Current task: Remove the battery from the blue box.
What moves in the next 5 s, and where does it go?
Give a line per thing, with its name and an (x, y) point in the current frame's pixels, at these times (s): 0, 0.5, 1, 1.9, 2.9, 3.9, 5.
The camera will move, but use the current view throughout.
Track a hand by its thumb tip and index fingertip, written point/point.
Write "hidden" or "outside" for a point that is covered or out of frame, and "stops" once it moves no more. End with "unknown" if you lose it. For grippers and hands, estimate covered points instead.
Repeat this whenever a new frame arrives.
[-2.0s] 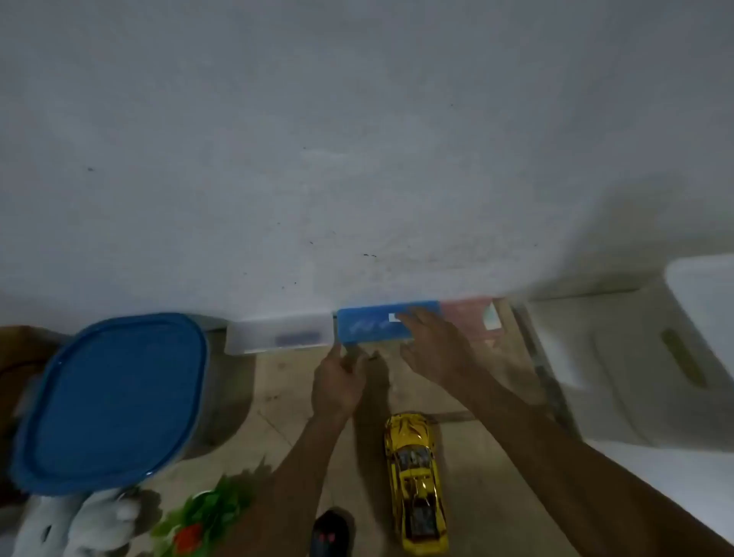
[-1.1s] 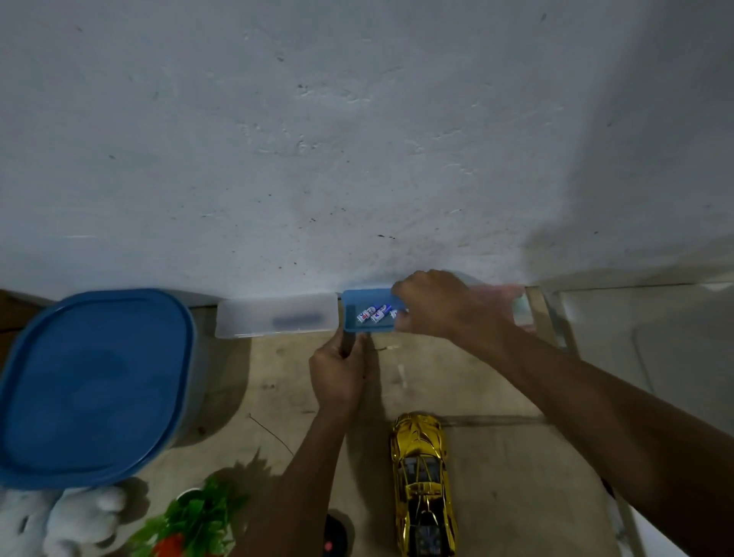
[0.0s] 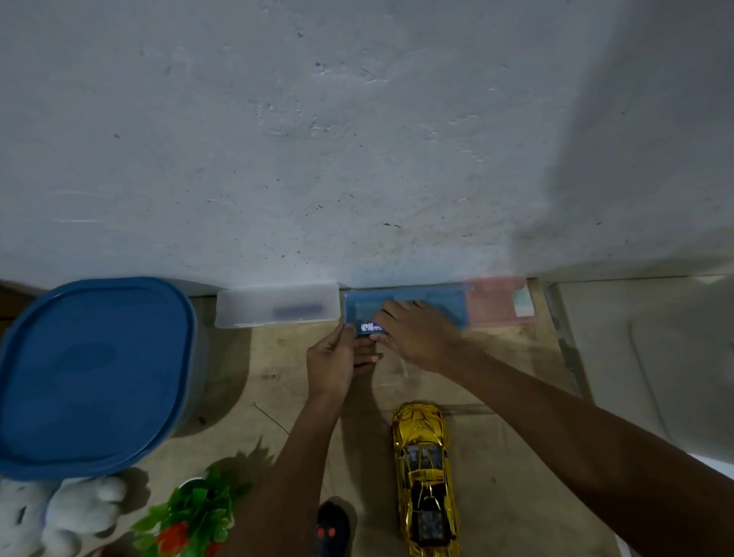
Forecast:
bunch of blue and white batteries: (372, 327) (374, 321) (412, 312) (421, 324) (420, 344) (420, 329) (420, 329)
left hand: (351, 327)/(359, 323) (351, 328)/(357, 322) (352, 328)/(354, 320) (349, 328)/(351, 319) (357, 312)/(353, 307) (385, 377)/(391, 356) (372, 307)/(357, 297)
right hand: (374, 333)/(376, 315) (374, 317)/(383, 316) (420, 315)/(422, 310) (402, 324)/(422, 318) (423, 365)/(428, 336) (436, 321)/(432, 305) (428, 310)/(429, 296)

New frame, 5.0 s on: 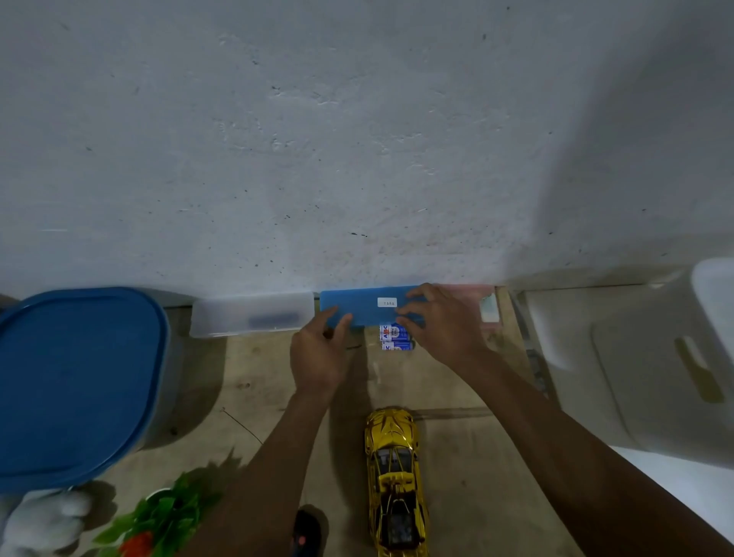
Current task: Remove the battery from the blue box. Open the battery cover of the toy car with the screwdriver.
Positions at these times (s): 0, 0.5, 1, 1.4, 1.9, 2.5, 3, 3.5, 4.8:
black-handled screwdriver: hidden hidden hidden hidden hidden (252, 332) (253, 335) (322, 326) (450, 395)
gold toy car: (396, 482) (396, 482) (396, 482) (396, 482) (396, 482) (396, 482) (396, 482) (396, 482) (377, 480)
left hand: (346, 315)/(333, 306) (323, 321)/(314, 313) (228, 333)/(222, 324) (202, 337)/(232, 338) (203, 334)/(231, 335) (213, 340)/(229, 340) (216, 339)/(213, 344) (220, 338)/(221, 345) (375, 453)/(387, 448)
right hand: (401, 317)/(402, 304) (392, 318)/(393, 304) (275, 331)/(263, 310) (263, 330)/(258, 313) (255, 333)/(257, 316) (258, 293)/(258, 295) (265, 327)/(263, 324) (328, 329)/(324, 346) (449, 403)/(445, 399)

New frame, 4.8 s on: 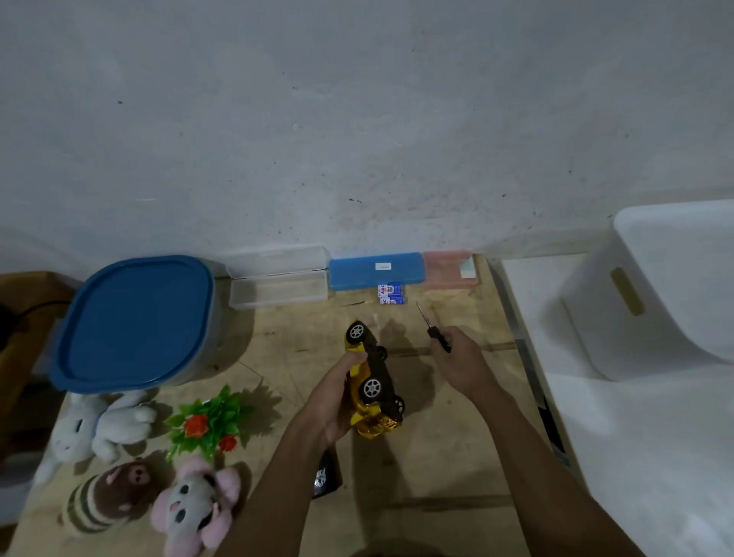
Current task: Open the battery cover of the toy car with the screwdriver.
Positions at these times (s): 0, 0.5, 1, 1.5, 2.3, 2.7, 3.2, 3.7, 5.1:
black-handled screwdriver: (434, 330) (390, 341) (374, 334) (378, 318) (386, 333) (388, 329) (380, 323) (383, 320) (389, 313)
gold toy car: (373, 380) (371, 372) (367, 370) (363, 364) (343, 344) (343, 350) (337, 345) (339, 343) (344, 340)
black battery cover: hidden (371, 373) (367, 372) (367, 362) (346, 344) (349, 349) (343, 345) (346, 343) (350, 339)
left hand: (371, 358)/(382, 364) (358, 344)/(386, 354) (355, 349)/(383, 362) (353, 339)/(368, 329) (335, 331)/(340, 303) (339, 340)/(346, 309) (335, 332)/(342, 301) (334, 330)/(340, 298) (336, 324)/(333, 283)
right hand: (433, 337)/(431, 338) (377, 347)/(368, 333) (365, 346)/(358, 340) (379, 334)/(361, 327) (388, 331)/(373, 331) (389, 326)/(378, 330) (383, 312)/(371, 311) (386, 307)/(407, 330) (387, 299)/(400, 309)

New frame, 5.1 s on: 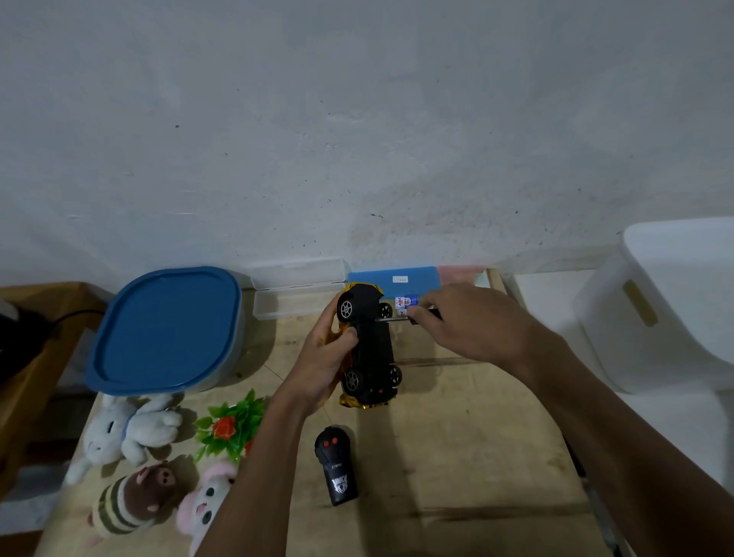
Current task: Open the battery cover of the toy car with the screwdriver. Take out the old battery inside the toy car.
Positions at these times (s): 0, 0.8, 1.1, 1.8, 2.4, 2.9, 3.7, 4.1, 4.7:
black-handled screwdriver: (413, 317) (408, 312) (410, 312) (413, 317) (421, 313) (407, 318) (468, 372) (472, 378) (449, 346)
gold toy car: (367, 346) (367, 347) (369, 349) (369, 349) (365, 348) (370, 352) (365, 366) (367, 370) (373, 366)
black battery cover: (374, 343) (372, 341) (375, 342) (376, 342) (368, 335) (372, 334) (455, 388) (460, 390) (481, 387)
left hand: (361, 329)/(358, 290) (360, 335)/(359, 295) (360, 336)/(360, 297) (363, 334)/(359, 296) (362, 328)/(371, 309) (361, 331)/(374, 307) (355, 349)/(369, 329) (357, 351)/(369, 332) (362, 344)/(372, 326)
right hand: (411, 304)/(422, 314) (401, 311)/(398, 300) (407, 310)/(399, 301) (406, 311)/(409, 312) (405, 329)/(429, 335) (379, 336)/(386, 333) (454, 378)/(462, 390) (458, 379)/(468, 384) (427, 344)/(421, 356)

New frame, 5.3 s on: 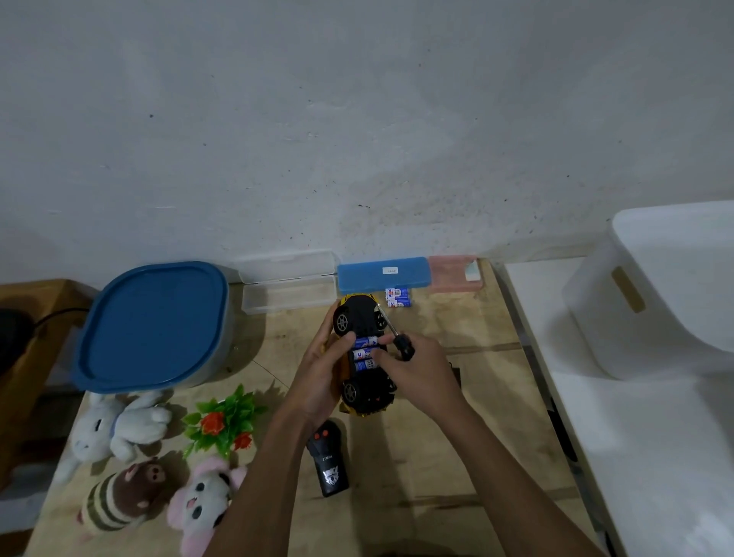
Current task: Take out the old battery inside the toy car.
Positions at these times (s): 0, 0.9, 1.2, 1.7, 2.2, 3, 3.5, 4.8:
black-handled screwdriver: (399, 338) (404, 341) (410, 335) (425, 323) (439, 329) (437, 345) (478, 347) (476, 366)
blue and white AA battery: (366, 342) (371, 346) (371, 343) (380, 340) (418, 348) hidden hidden (399, 354)
right hand: (374, 348)/(376, 341) (374, 348)/(384, 352) (376, 345)/(385, 346) (390, 329)/(398, 330) (417, 322)/(414, 349) (416, 339)/(417, 352) (475, 362)/(485, 356) (359, 351)/(376, 349)

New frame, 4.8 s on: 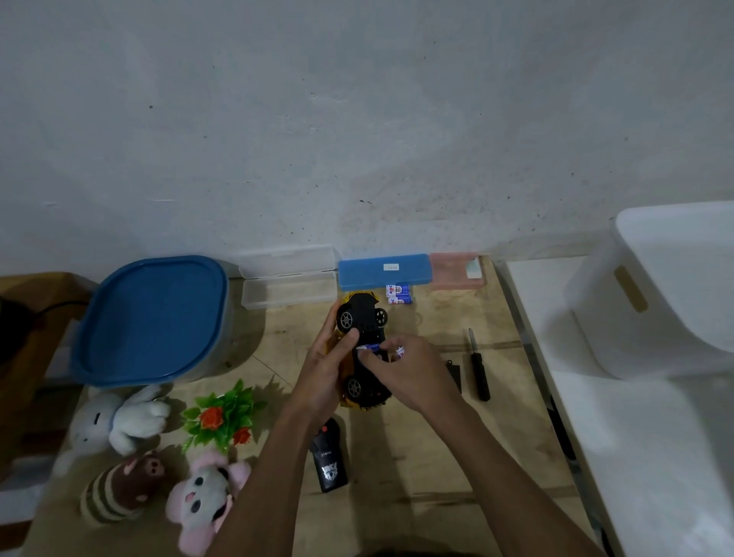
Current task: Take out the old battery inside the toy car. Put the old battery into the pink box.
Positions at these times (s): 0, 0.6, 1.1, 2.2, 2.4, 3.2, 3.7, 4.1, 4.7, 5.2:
gold toy car: (364, 349) (367, 355) (352, 343) (355, 343) (354, 342) (366, 354) (379, 371) stops
blue and white AA battery: (400, 351) (400, 352) (400, 353) (397, 355) (404, 363) (421, 331) (448, 360) (454, 386) hidden hidden
blue and white AA battery: (368, 348) (367, 350) (400, 329) (396, 349) (401, 353) (404, 355) (441, 384) (449, 381) hidden hidden
blue and white AA battery: hidden hidden (356, 351) (362, 353) (363, 351) (398, 347) (432, 371) (440, 376) (491, 299) (460, 280)
left hand: (361, 332)/(352, 298) (359, 329)/(358, 306) (339, 319)/(339, 295) (348, 322)/(342, 289) (346, 322)/(341, 290) (352, 328)/(355, 305) (362, 344)/(366, 333) (366, 346)/(367, 333) (373, 316)/(364, 302) (438, 287)/(443, 295)
right hand: (360, 348)/(377, 346) (360, 355)/(358, 349) (396, 325)/(382, 331) (365, 346)/(377, 360) (362, 355)/(369, 344) (397, 323)/(390, 347) (425, 351)/(418, 353) (433, 362)/(437, 368) (464, 293)/(467, 305) (457, 279)/(460, 258)

